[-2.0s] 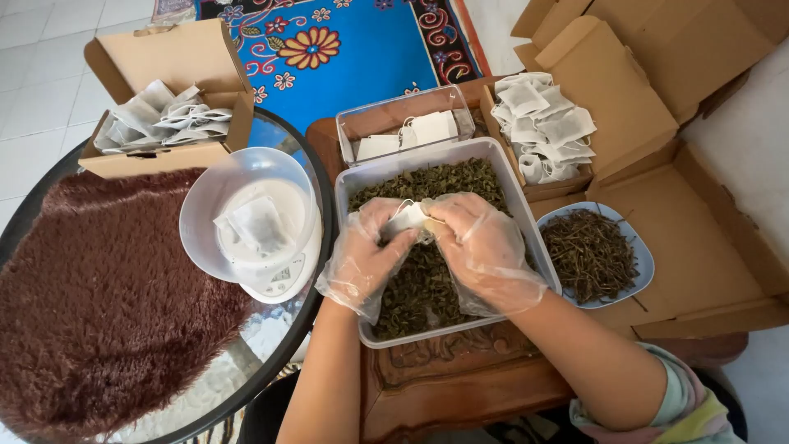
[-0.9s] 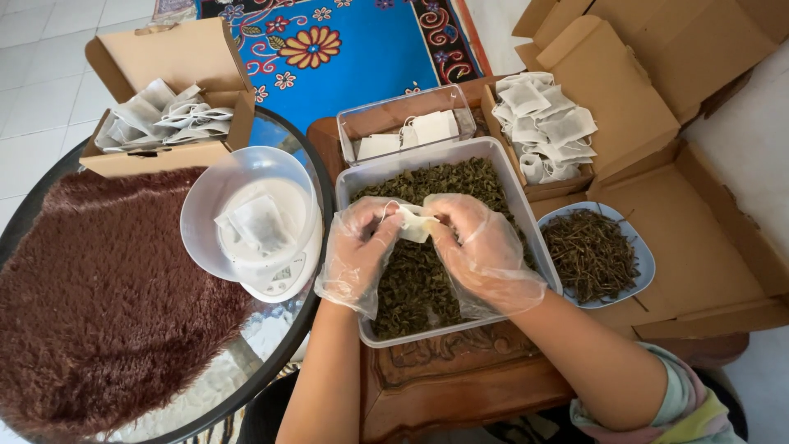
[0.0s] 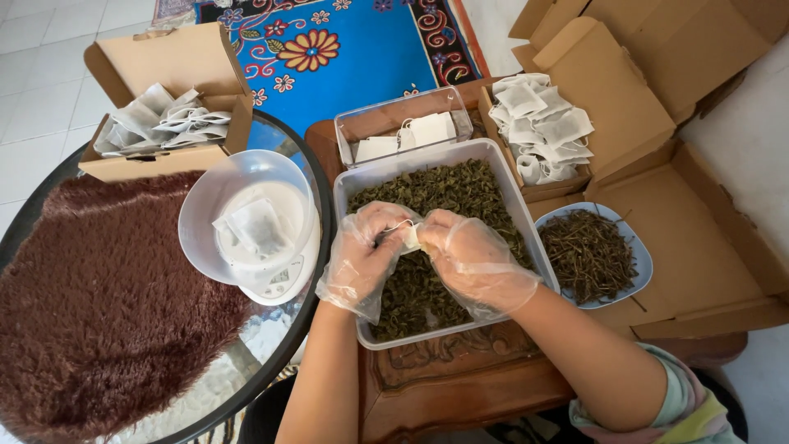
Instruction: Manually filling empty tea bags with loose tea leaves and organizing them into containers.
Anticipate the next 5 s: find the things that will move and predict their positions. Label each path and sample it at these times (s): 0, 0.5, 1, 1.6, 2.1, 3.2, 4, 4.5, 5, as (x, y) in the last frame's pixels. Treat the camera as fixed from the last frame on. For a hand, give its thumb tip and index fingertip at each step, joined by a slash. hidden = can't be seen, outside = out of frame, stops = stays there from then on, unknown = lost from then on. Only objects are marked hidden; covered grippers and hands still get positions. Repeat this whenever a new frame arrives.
white drawstring tea bag: (411, 237) (412, 230) (410, 235) (383, 212) (384, 215) (386, 215) (413, 231) stops
left hand: (410, 229)/(410, 230) (411, 230)/(413, 225) (421, 257)/(418, 229) (396, 227)/(394, 209) (393, 224)/(394, 210) (394, 227)/(394, 213) (415, 251)/(419, 226) stops
right hand: (430, 248)/(429, 255) (418, 244)/(418, 238) (416, 239)/(412, 227) (418, 291)/(408, 254) (437, 311)/(411, 286) (417, 275)/(398, 254) (438, 223)/(426, 208) (452, 208)/(422, 193) (456, 224)/(433, 190)

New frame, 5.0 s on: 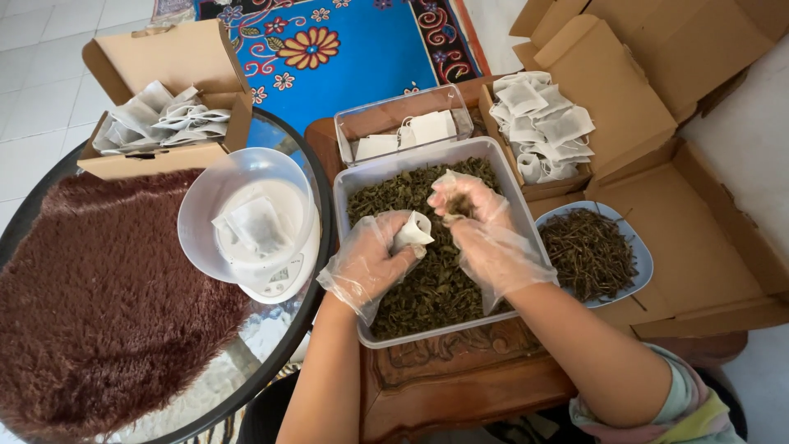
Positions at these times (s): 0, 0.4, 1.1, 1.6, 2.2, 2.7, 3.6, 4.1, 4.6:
left hand: (417, 251)/(423, 229) (416, 252)/(420, 231) (413, 248)/(419, 226) (415, 246)/(420, 223) (411, 249)/(418, 228) (411, 243)/(417, 221) (406, 242)/(416, 225) stops
right hand: (457, 222)/(434, 188) (443, 222)/(421, 196) (444, 221)/(432, 199) (421, 222)/(423, 215) (428, 227)/(421, 225) (415, 239)/(416, 220) (428, 216)/(421, 207) (444, 203)/(440, 200) (423, 232)/(418, 214)

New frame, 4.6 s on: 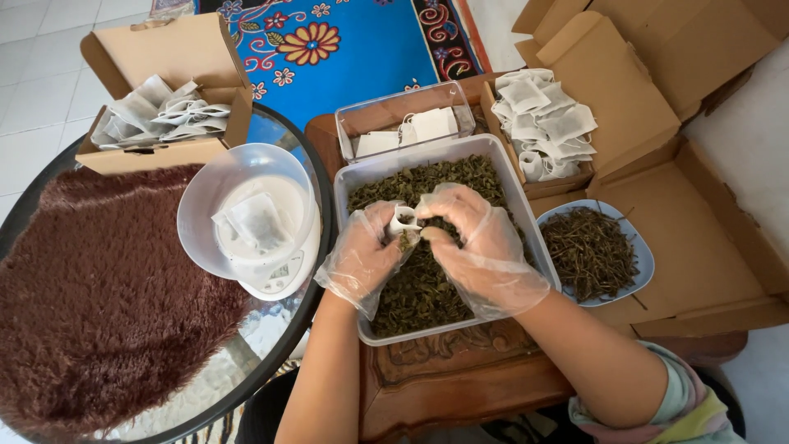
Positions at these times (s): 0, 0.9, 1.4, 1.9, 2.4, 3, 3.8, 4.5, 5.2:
left hand: (404, 239)/(413, 218) (415, 244)/(416, 224) (418, 247)/(423, 224) (415, 244)/(419, 220) (420, 248)/(421, 222) (406, 218)/(406, 225) (401, 225)/(409, 232) (416, 238)/(418, 238) (403, 226)/(408, 222)
right hand: (425, 230)/(419, 212) (431, 217)/(432, 203) (424, 226)/(423, 218) (422, 225)/(421, 217) (414, 236)/(417, 214) (415, 228)/(416, 214) (413, 261)/(400, 241) (419, 233)/(422, 227) (422, 233)/(425, 229)

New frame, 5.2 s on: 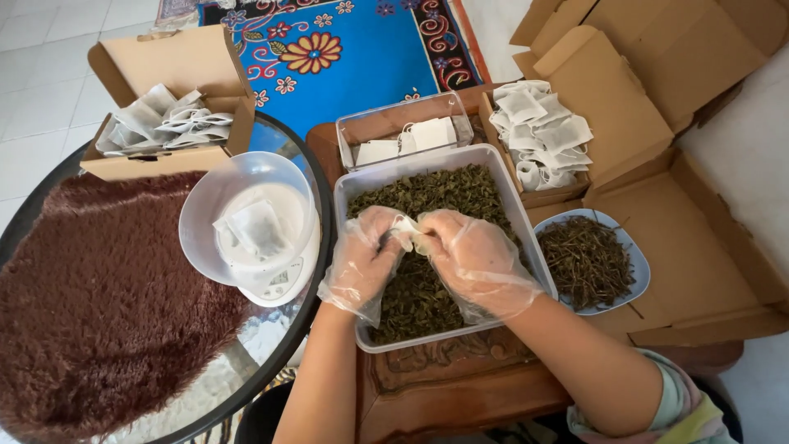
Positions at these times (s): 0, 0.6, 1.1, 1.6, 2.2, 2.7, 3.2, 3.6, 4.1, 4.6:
white drawstring tea bag: (406, 231) (402, 223) (395, 225) (396, 231) (391, 236) (353, 222) (346, 225) (364, 225) (379, 222) (383, 223)
left hand: (402, 233)/(407, 230) (398, 229)/(406, 225) (392, 230)/(393, 224) (391, 228)/(394, 226) (406, 254)/(397, 232) (382, 214)/(384, 222) (373, 216)/(380, 226) (383, 226)/(385, 226) (398, 228)/(384, 216) (395, 232)/(387, 221)
right hand: (421, 241)/(424, 237) (423, 336)/(413, 283) (439, 314)/(421, 289) (427, 302)/(437, 292) (421, 308)/(426, 298) (403, 333)/(388, 283) (414, 340)/(400, 301) (421, 324)/(419, 297) (430, 283)/(419, 245) (412, 265)/(399, 214)

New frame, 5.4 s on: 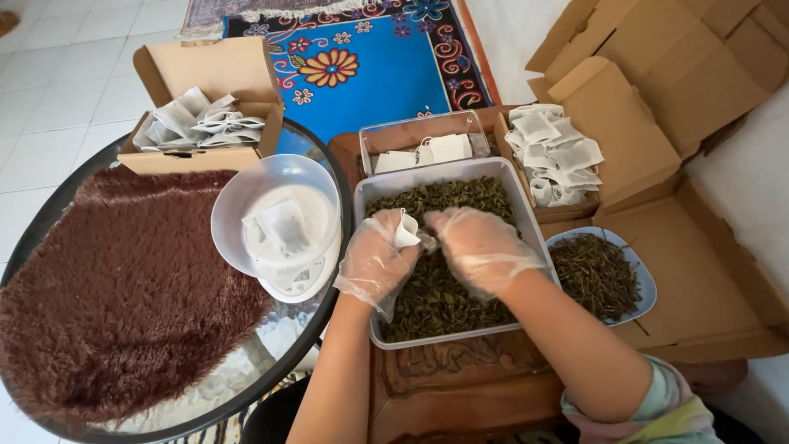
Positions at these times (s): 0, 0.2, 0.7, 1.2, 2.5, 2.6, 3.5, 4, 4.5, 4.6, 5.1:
left hand: (408, 240)/(409, 228) (411, 238)/(413, 222) (412, 238)/(416, 217) (420, 241)/(415, 219) (433, 246)/(426, 233) (430, 246)/(426, 230) (434, 243)/(428, 231) (428, 248)/(428, 248) (433, 245)/(426, 215) (434, 241)/(423, 209) (425, 243)/(419, 223)
right hand: (437, 238)/(436, 236) (439, 229)/(426, 203) (425, 230)/(424, 206) (428, 224)/(423, 199) (432, 222)/(421, 220) (431, 226)/(421, 227) (436, 215)/(427, 216) (412, 252)/(409, 234) (431, 221)/(426, 219) (441, 216)/(426, 214) (428, 226)/(420, 224)

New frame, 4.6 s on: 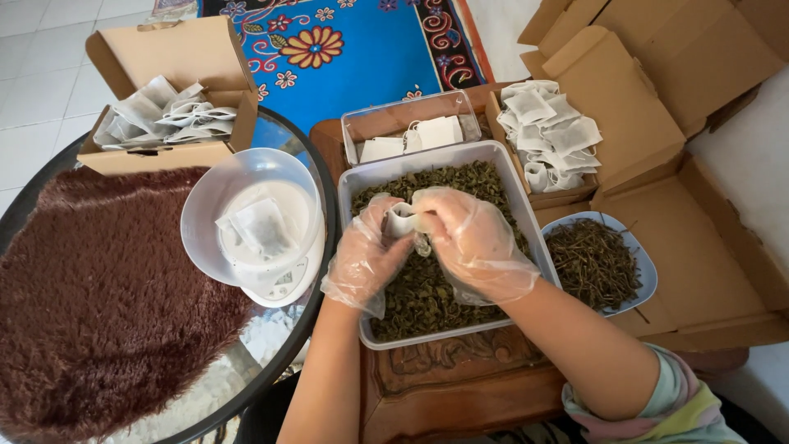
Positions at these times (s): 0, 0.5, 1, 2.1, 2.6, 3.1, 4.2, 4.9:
left hand: (422, 237)/(409, 203) (413, 238)/(406, 218) (403, 236)/(399, 212) (405, 236)/(409, 216) (409, 236)/(409, 218) (410, 240)/(410, 219) (408, 238)/(403, 219) (414, 240)/(410, 229)
right hand: (426, 214)/(410, 212) (413, 224)/(404, 223) (408, 322)/(401, 312) (427, 211)/(423, 208) (427, 212)/(418, 207) (423, 218)/(419, 210) (421, 222)/(416, 206) (420, 226)/(416, 217)

